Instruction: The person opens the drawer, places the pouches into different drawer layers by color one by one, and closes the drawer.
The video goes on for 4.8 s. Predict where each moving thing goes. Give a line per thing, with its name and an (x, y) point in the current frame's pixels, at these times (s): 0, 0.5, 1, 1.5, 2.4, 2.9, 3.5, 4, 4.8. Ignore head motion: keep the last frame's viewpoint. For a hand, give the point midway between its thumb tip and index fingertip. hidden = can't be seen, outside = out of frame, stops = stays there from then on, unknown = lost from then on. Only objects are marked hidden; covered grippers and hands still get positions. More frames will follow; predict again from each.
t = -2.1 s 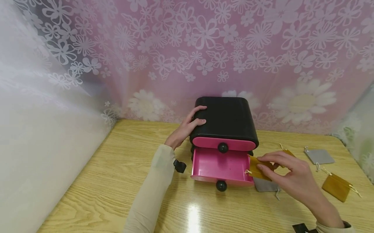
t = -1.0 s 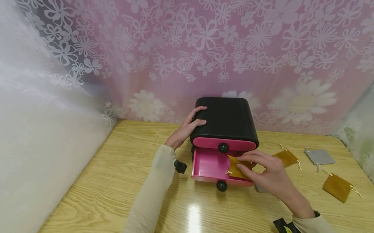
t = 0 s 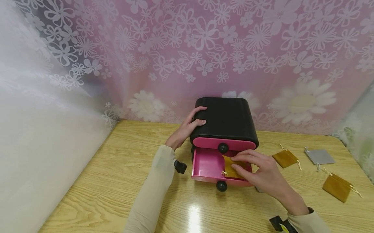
right hand: (236, 166) (237, 165) (239, 165) (246, 162) (265, 161) (274, 157) (283, 154) (285, 154) (285, 158)

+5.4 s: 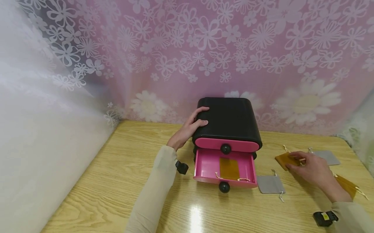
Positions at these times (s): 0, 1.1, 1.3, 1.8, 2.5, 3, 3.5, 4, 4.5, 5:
mustard yellow drawstring pouch: (288, 161) (286, 163) (286, 162) (287, 162) (279, 166) (272, 170) (263, 170) (252, 169) (244, 165) (239, 163)
right hand: (290, 161) (294, 161) (295, 161) (296, 162) (289, 166) (283, 173) (274, 173) (263, 170) (254, 166) (249, 165)

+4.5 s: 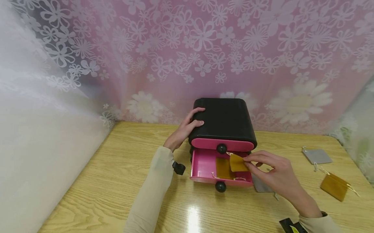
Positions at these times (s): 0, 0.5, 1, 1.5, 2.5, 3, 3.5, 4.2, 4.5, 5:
mustard yellow drawstring pouch: (239, 164) (235, 162) (232, 162) (229, 162) (231, 170) stops
right hand: (250, 165) (245, 163) (241, 164) (238, 164) (248, 166) (259, 169) (274, 166) (293, 168) (302, 168) (312, 171)

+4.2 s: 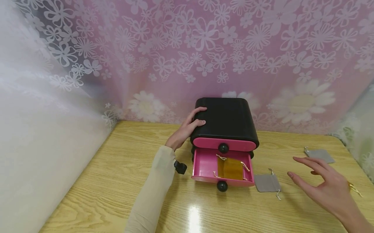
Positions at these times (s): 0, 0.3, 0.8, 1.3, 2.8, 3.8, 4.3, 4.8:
mustard yellow drawstring pouch: (336, 185) (336, 185) (336, 185) (336, 185) (336, 185) (326, 187) (322, 187) (318, 185)
right hand: (295, 167) (304, 168) (314, 171) (323, 172) (333, 182) (329, 185) (327, 186) (323, 184)

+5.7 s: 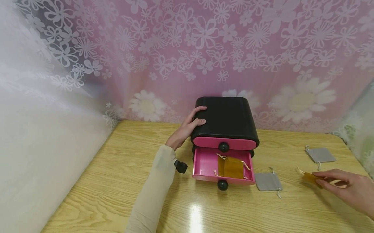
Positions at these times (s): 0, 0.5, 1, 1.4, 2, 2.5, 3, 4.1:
mustard yellow drawstring pouch: (311, 179) (305, 175) (297, 172) (289, 167) (278, 165) (273, 162) (268, 163) (248, 162)
right hand: (318, 178) (311, 175) (304, 172) (297, 168) (287, 167) (283, 165) (274, 166) (256, 165)

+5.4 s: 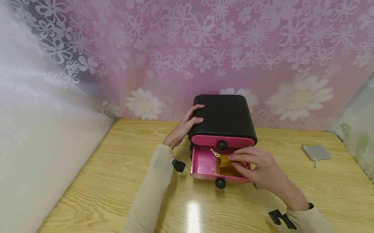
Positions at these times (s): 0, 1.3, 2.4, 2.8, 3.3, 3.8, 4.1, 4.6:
right hand: (234, 164) (231, 163) (235, 168) (240, 173) (241, 185) (232, 190) (228, 190) (226, 188)

